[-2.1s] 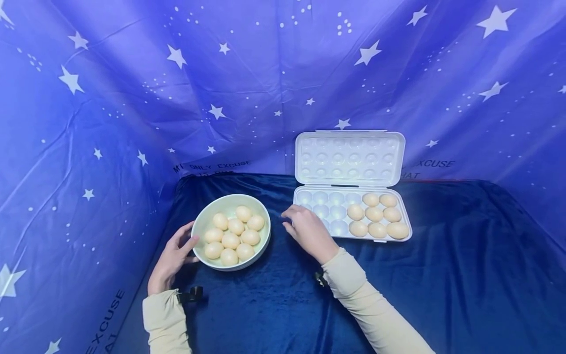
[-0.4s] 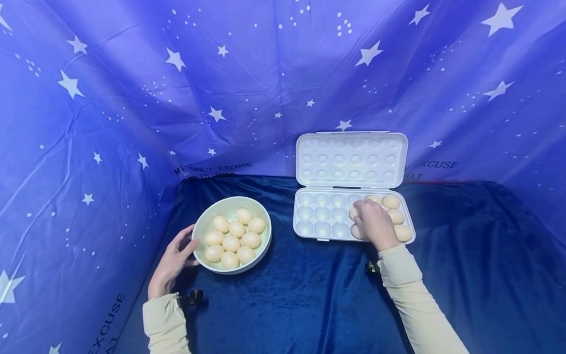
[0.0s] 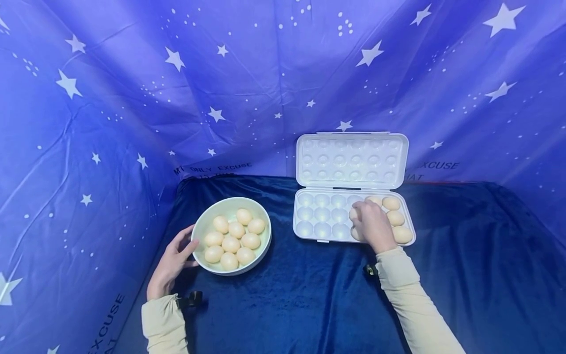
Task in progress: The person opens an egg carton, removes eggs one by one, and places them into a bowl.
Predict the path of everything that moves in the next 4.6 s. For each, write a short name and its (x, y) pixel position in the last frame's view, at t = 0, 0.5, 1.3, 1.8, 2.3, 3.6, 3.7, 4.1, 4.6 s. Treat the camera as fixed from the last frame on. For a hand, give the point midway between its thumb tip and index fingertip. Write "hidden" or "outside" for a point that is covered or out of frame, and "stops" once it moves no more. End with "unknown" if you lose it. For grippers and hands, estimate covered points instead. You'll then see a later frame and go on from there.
beige egg: (356, 214) (356, 215) (340, 204) (300, 211) (268, 222) (248, 225) (248, 225) (251, 221) (251, 221)
right hand: (363, 213) (362, 214) (345, 206) (304, 212) (272, 223) (252, 229) (252, 228) (260, 224) (286, 215)

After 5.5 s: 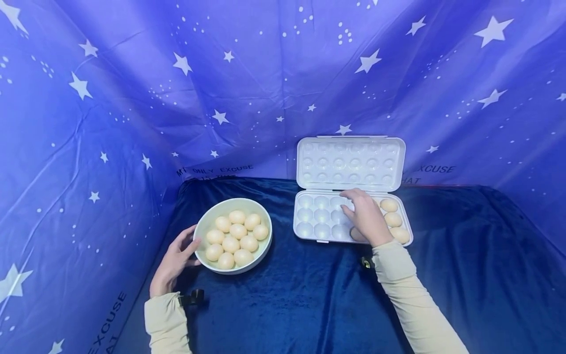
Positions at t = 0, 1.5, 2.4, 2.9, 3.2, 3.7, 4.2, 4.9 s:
beige egg: hidden (369, 204) (370, 203) (364, 197) (349, 197) (306, 207) (271, 219) (252, 227)
right hand: (350, 200) (377, 201) (377, 200) (369, 196) (353, 197) (309, 209) (274, 219) (254, 226)

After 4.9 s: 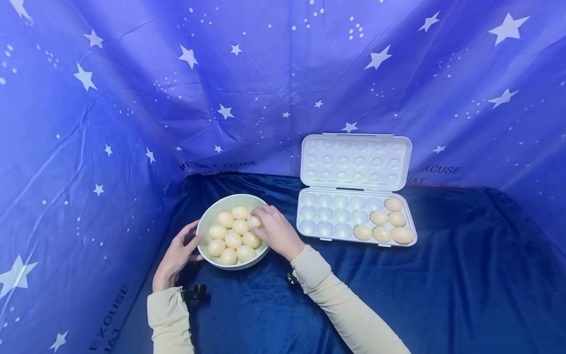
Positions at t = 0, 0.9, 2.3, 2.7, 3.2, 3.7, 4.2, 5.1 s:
beige egg: (362, 232) (362, 232) (362, 232) (361, 232) (361, 232) (362, 231) (358, 225) (293, 217)
right hand: (257, 222) (265, 223) (351, 220) (366, 229) (366, 232) (369, 231) (363, 224) (298, 218)

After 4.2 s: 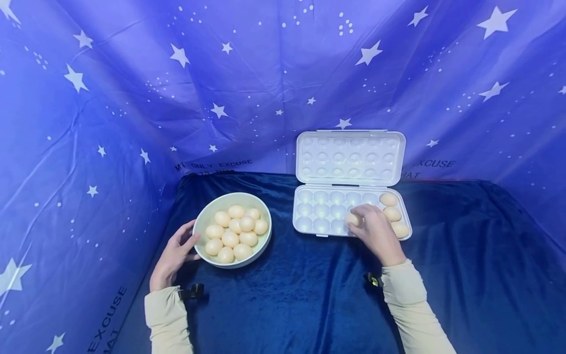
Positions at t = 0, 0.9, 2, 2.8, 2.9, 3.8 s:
beige egg: (354, 220) (289, 214) (257, 236) (256, 241) stops
right hand: (358, 219) (293, 215) (259, 237) (261, 240) (261, 237) (323, 213)

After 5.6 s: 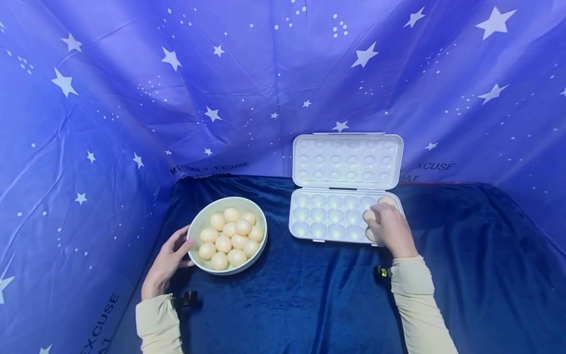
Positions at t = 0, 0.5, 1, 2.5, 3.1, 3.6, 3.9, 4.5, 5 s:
beige egg: (371, 216) (369, 211) (351, 203) (236, 236) (229, 243) stops
right hand: (378, 214) (376, 210) (357, 203) (238, 239) (229, 247) (233, 247) (242, 241) (277, 229) (308, 224)

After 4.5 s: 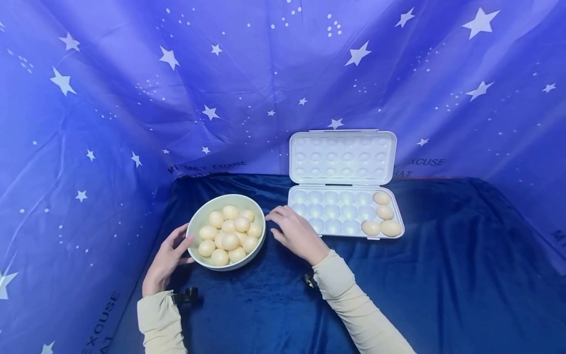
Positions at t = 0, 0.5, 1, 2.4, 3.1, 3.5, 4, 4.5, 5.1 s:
beige egg: (381, 198) (381, 198) (381, 198) (379, 196) (377, 196) (378, 195) (368, 191) (346, 189) (315, 194)
right hand: (275, 224) (305, 219) (339, 208) (385, 196) (386, 196) (387, 195) (374, 190) (353, 188) (320, 195)

